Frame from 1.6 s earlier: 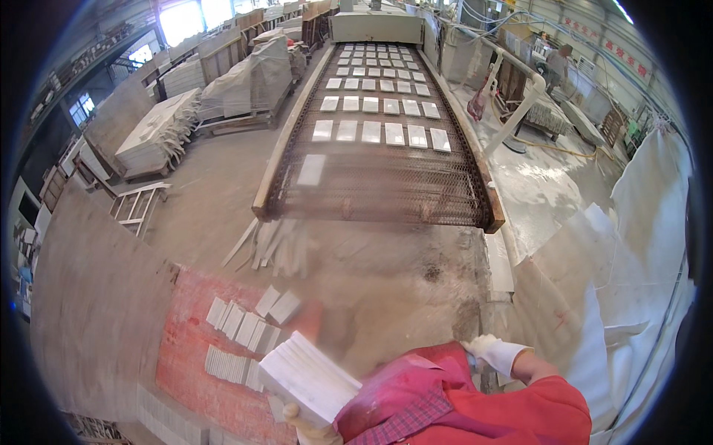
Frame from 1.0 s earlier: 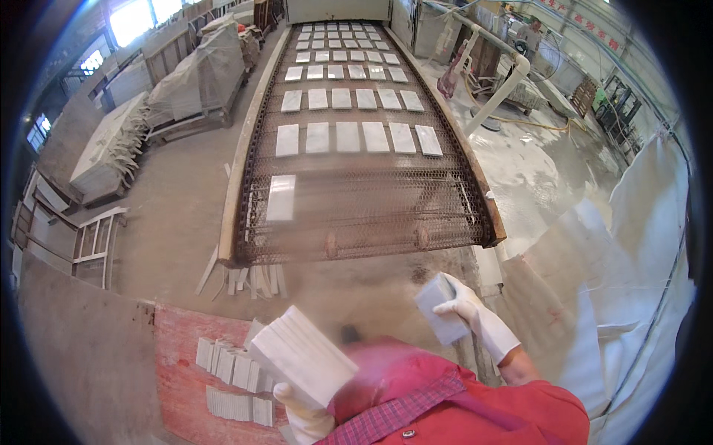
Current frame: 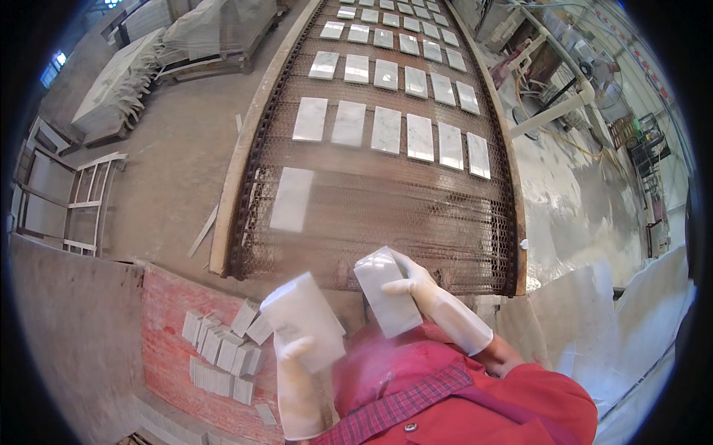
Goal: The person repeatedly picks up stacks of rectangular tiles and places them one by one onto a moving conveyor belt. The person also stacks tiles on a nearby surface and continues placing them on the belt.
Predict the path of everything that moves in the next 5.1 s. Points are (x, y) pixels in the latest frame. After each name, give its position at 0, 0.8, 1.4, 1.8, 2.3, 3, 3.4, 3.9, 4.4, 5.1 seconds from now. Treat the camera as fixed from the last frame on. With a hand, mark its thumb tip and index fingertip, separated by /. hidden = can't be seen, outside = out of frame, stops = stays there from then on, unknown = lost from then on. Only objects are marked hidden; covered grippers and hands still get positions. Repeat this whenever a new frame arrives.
thick stack of white marble tiles: (304, 322) (301, 278) (297, 279) (301, 271) (302, 263) (312, 259) stops
stack of grey-white marble tiles: (388, 293) (424, 286) (396, 278) (388, 269) (388, 268) (455, 271) (454, 269) (456, 268) stops
left hand: (303, 339)/(296, 304) (301, 284)/(291, 264) (292, 281)/(264, 261) (311, 274)/(265, 252) (320, 268)/(272, 243) (356, 213)/(318, 176) (352, 210)/(322, 176) (347, 213)/(319, 180) (379, 211)/(352, 175) (419, 211)/(400, 186)
right hand: (382, 289)/(385, 252) (426, 281)/(417, 252) (395, 277)/(396, 239) (382, 274)/(392, 228) (382, 276)/(395, 229) (446, 274)/(471, 238) (447, 274)/(472, 238) (449, 270)/(472, 234) stops

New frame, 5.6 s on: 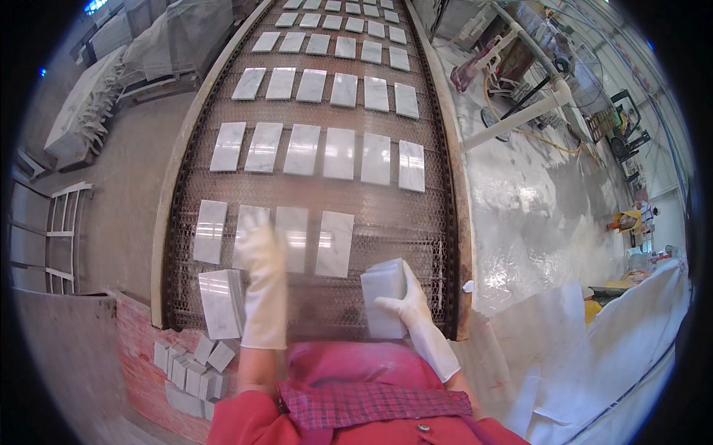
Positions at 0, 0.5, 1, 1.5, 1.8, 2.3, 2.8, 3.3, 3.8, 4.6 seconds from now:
stack of grey-white marble tiles: (384, 299) (385, 297) (382, 296) (379, 295) (382, 293) (322, 302) (300, 312) (288, 329) (296, 327) (309, 321)
left hand: (278, 234)/(259, 213) (260, 239)/(245, 221) (226, 230)/(210, 223) (225, 232)/(207, 222) (235, 236)/(215, 214) (313, 308)/(326, 290) (274, 320)/(305, 299) (255, 335)/(286, 306) (266, 335)/(291, 308) (281, 331)/(303, 307)
right hand: (378, 301)/(402, 261) (378, 298)/(402, 260) (375, 299)/(404, 258) (371, 298)/(403, 258) (372, 296)/(401, 257) (321, 309)/(340, 257) (318, 305)/(318, 290) (383, 240)/(384, 240) (325, 330)/(327, 317) (331, 325)/(333, 321)

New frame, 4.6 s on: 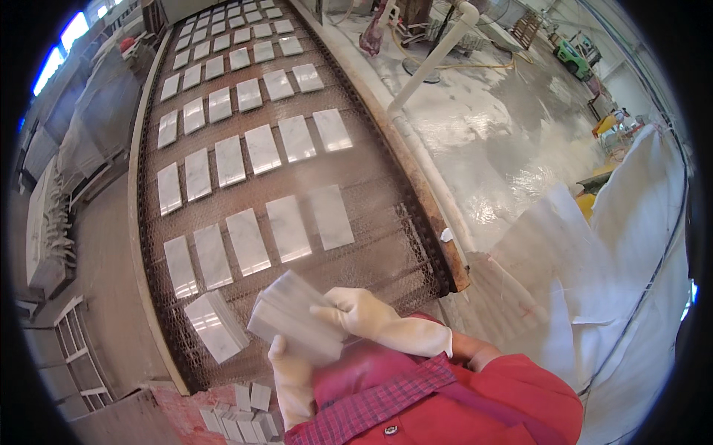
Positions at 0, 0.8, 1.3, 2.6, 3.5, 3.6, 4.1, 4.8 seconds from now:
stack of grey-white marble tiles: (296, 318) (298, 346) (303, 345) (290, 352) (310, 355) (313, 357) (323, 353) (309, 365)
white marble tile: hidden hidden hidden (348, 310) (399, 291) stops
left hand: (273, 339)/(290, 308) (279, 365)/(287, 334) (284, 363)/(293, 333) (274, 359)/(288, 344) (293, 365)/(308, 346) (296, 367)/(311, 346) (305, 364)/(320, 343) (298, 375)/(308, 352)
right hand: (313, 311)/(319, 309) (370, 200)/(380, 197) (312, 236)/(323, 212) (357, 316)/(359, 319) (412, 296)/(414, 294) (412, 298)/(415, 293) (343, 344)/(343, 346) (370, 304)/(375, 301)

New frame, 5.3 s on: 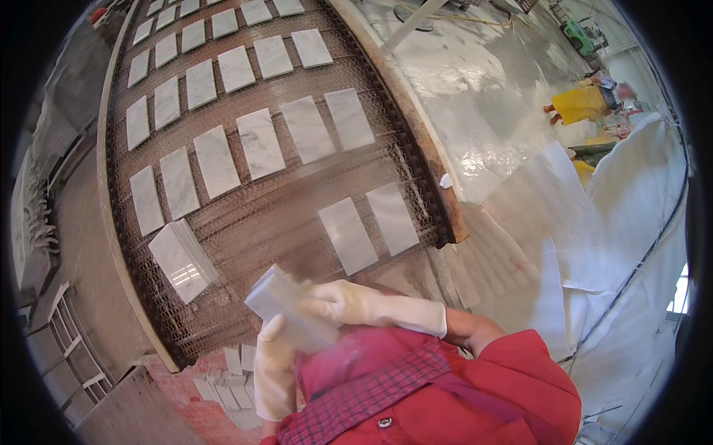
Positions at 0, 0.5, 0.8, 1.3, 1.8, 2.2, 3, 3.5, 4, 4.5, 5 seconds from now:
stack of grey-white marble tiles: (291, 309) (276, 322) (274, 329) (279, 329) (286, 317) (295, 315) (266, 337) (253, 350) (293, 322) (334, 301) (367, 287)
white marble tile: hidden hidden hidden hidden hidden hidden (295, 282) (260, 269) stops
left hand: (275, 319)/(292, 287) (261, 325)/(271, 306) (261, 334)/(266, 314) (266, 335)/(273, 313) (276, 329)/(279, 306) (282, 325)/(286, 304) (265, 358)/(265, 321) (256, 372)/(243, 332) (290, 334)/(281, 309) (201, 272)/(170, 264) (201, 262)/(158, 250)
right hand: (303, 305)/(305, 305) (319, 259)/(329, 263) (311, 253)/(318, 256) (314, 251)/(322, 245) (304, 317)/(308, 297) (299, 314)/(311, 307) (298, 281)/(308, 279) (276, 272)/(282, 257) (290, 323)/(291, 311) (334, 296)/(329, 284) (371, 283)/(369, 272)

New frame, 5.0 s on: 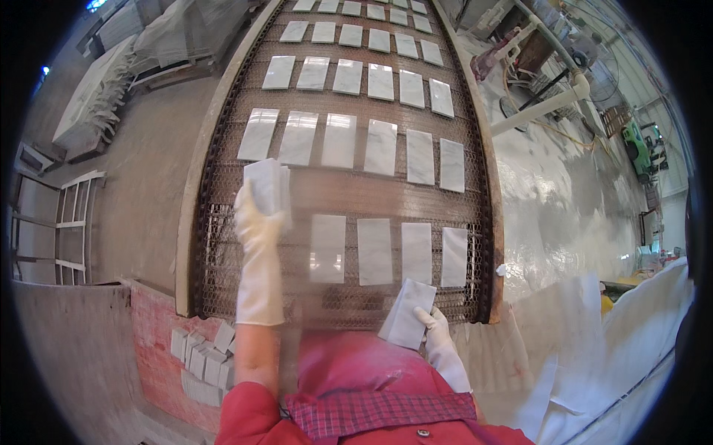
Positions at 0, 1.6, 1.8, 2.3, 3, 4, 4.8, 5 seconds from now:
thick stack of white marble tiles: (266, 195) (272, 201) (278, 219) (283, 236) (244, 235) hidden hidden hidden
stack of grey-white marble tiles: (408, 314) (399, 311) (399, 311) (400, 310) (401, 309) (408, 302) (405, 293) (404, 293)
left hand: (277, 213)/(243, 180) (287, 213)/(263, 179) (290, 235)/(266, 198) (298, 254)/(276, 221) (255, 248)/(235, 217) (263, 329)/(242, 310) (327, 308)/(349, 278) (327, 309)/(349, 279)
right hand: (414, 310)/(413, 303) (408, 309)/(406, 302) (407, 309)/(405, 302) (407, 308)/(407, 301) (406, 308)/(407, 299) (414, 299)/(413, 295) (411, 290)/(410, 286) (411, 290)/(410, 285)

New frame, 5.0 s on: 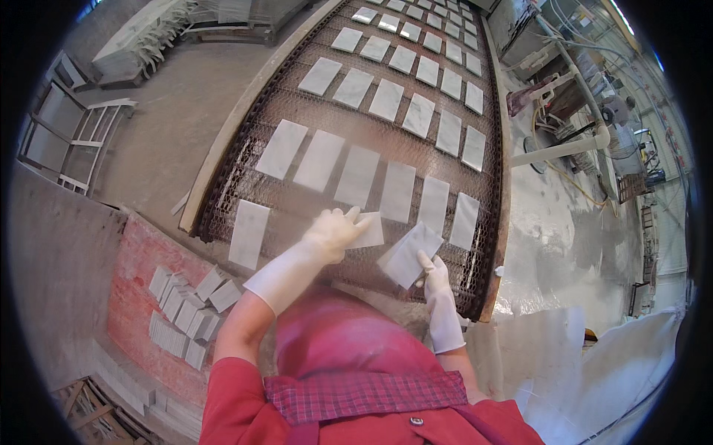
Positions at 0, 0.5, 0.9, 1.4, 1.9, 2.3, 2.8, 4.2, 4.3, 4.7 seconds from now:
stack of grey-white marble tiles: (410, 256) (406, 253) (407, 252) (407, 252) (406, 251) (406, 252) (427, 292) hidden hidden hidden
white marble tile: (352, 231) (288, 251) (288, 246) stops
white marble tile: hidden hidden hidden hidden hidden hidden hidden (385, 300) (385, 292) (403, 287)
left hand: (336, 244)/(366, 219) (298, 271)/(276, 233) (298, 262)/(277, 226) (299, 263)/(274, 225) (330, 272)/(306, 235) (339, 274)/(321, 240) (378, 284)/(368, 249) (378, 297)/(375, 301) (381, 289)/(378, 294) (396, 294)/(388, 286)
right hand: (419, 251)/(417, 252) (416, 251)/(412, 251) (417, 250)/(414, 250) (416, 252)/(414, 251) (415, 251)/(412, 250) (416, 251)/(413, 251) (442, 291)/(433, 281) (433, 303)/(429, 304) (442, 297)/(439, 299) (442, 295)/(441, 298)

